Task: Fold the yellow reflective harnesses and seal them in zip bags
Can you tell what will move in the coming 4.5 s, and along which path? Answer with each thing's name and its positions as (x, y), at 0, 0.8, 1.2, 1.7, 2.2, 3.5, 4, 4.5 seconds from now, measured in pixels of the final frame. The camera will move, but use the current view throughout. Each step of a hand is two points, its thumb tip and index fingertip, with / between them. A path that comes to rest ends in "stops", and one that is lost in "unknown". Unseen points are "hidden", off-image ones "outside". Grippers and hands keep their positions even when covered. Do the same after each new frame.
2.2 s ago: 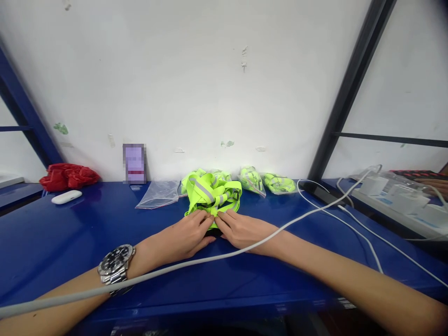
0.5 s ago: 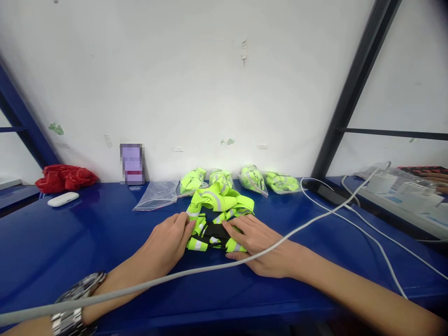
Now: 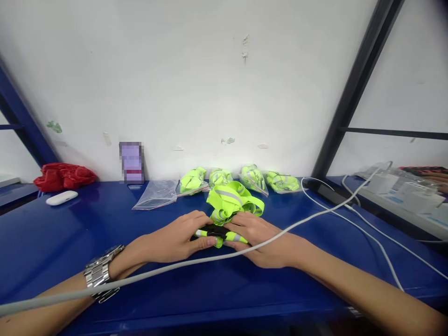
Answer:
yellow reflective harness: (229, 211) (232, 215) (225, 220) (223, 221) (221, 218) (221, 216) (217, 224) (220, 223)
left hand: (215, 236)/(216, 230) (221, 233)/(207, 241) (223, 233)/(209, 242) (229, 223)/(211, 233) (224, 214)/(203, 229) (214, 237)/(214, 228) (195, 224)/(203, 228) (204, 210)/(204, 213)

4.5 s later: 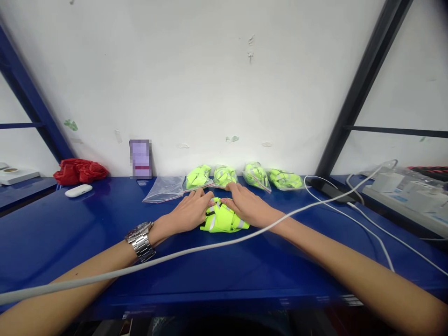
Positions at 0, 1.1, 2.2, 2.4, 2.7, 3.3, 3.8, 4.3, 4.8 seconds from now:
left hand: (209, 204)/(209, 207) (232, 213)/(221, 197) (230, 218)/(217, 203) (229, 218)/(216, 201) (228, 215)/(214, 199) (227, 220)/(218, 204) (229, 219)/(214, 207) (230, 218)/(217, 205) (228, 213)/(223, 202)
right hand: (222, 201)/(226, 201) (226, 223)/(224, 210) (224, 230)/(221, 202) (224, 230)/(221, 202) (224, 227)/(225, 193) (232, 213)/(225, 203) (231, 212)/(229, 205) (232, 211)/(241, 203) (231, 208)/(237, 202)

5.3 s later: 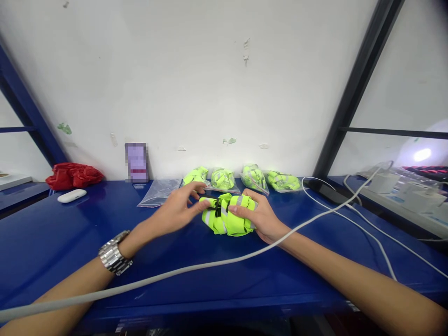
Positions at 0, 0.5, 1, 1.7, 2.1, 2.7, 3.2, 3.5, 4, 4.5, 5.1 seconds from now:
yellow reflective harness: (228, 214) (232, 211) (233, 216) (237, 220) (236, 214) (243, 204) (245, 207) (240, 207) (236, 204) (238, 206) (242, 203)
clear zip bag: (160, 193) (162, 188) (189, 189) (178, 194) (165, 211) (163, 209) (163, 209) (163, 209) (163, 209) (183, 204) (186, 206)
left hand: (207, 198)/(205, 187) (159, 194)/(156, 198) (191, 211)/(190, 215) (191, 223)/(198, 229) (200, 210)/(194, 215) (240, 226)/(231, 183) (249, 227)/(235, 187) (243, 221)/(232, 189) (230, 199)/(225, 186) (203, 209)/(198, 216) (224, 219)/(216, 220)
right hand: (232, 208)/(239, 205) (235, 202)/(244, 200) (232, 205)/(233, 201) (234, 205)/(233, 206) (238, 200)/(235, 197) (250, 194)/(255, 195) (244, 204)/(248, 200) (241, 202)/(250, 185) (237, 205)/(235, 190) (236, 200)/(234, 200) (237, 199)/(236, 192)

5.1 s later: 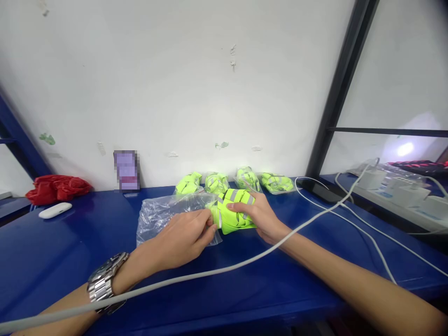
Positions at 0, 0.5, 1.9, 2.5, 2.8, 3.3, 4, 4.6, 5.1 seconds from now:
yellow reflective harness: (233, 211) (231, 214) (225, 215) (222, 230) (221, 231) (215, 227) (212, 225) (211, 223) (194, 220)
clear zip bag: (174, 218) (179, 215) (173, 207) (181, 213) (184, 216) (178, 217) (187, 215) (183, 218) (189, 220)
left hand: (216, 229)/(207, 230) (213, 232)/(215, 205) (212, 227)/(222, 191) (215, 231)/(230, 209) (216, 233)/(231, 212) (210, 227)/(245, 233) (219, 227)/(248, 220) (217, 231)/(205, 193) (219, 230)/(246, 221)
right hand: (228, 207)/(227, 199) (228, 211)/(226, 202) (222, 215)/(228, 203) (215, 233)/(223, 215) (213, 234)/(218, 200) (214, 240)/(216, 194) (216, 236)/(219, 198) (211, 232)/(214, 223) unknown

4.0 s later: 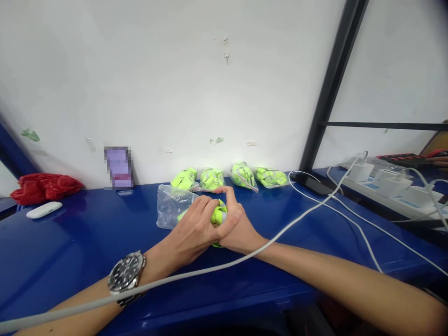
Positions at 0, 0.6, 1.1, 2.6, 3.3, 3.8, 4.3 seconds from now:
yellow reflective harness: (208, 218) (207, 217) (190, 214) (177, 221) (178, 217) (196, 204) (200, 199)
clear zip bag: (182, 209) (179, 212) (185, 213) (178, 223) (187, 221) (196, 203) (201, 195)
left hand: (215, 220)/(243, 212) (213, 224)/(201, 187) (215, 224)/(241, 213) (226, 241)/(228, 214) (209, 229)/(211, 211) (215, 215)/(195, 177) unknown
right hand: (213, 229)/(215, 192) (207, 225)/(210, 217) unknown

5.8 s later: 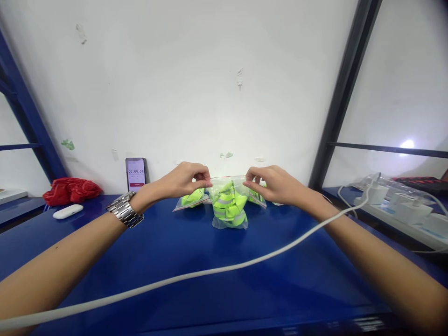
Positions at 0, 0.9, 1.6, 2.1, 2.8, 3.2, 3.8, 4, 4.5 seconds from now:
left hand: (214, 184)/(208, 185) (211, 182)/(210, 184) (211, 184)/(208, 187) (208, 184)/(206, 186) (212, 187)/(211, 188) (212, 187)/(209, 190) (215, 190)/(213, 190) stops
right hand: (247, 184)/(248, 185) (248, 182)/(245, 178) (252, 184)/(250, 187) (252, 184)/(251, 187) (248, 188)/(249, 190) (246, 187)/(247, 190) (246, 188)/(246, 191) (243, 190)/(243, 191) (241, 189)/(242, 192)

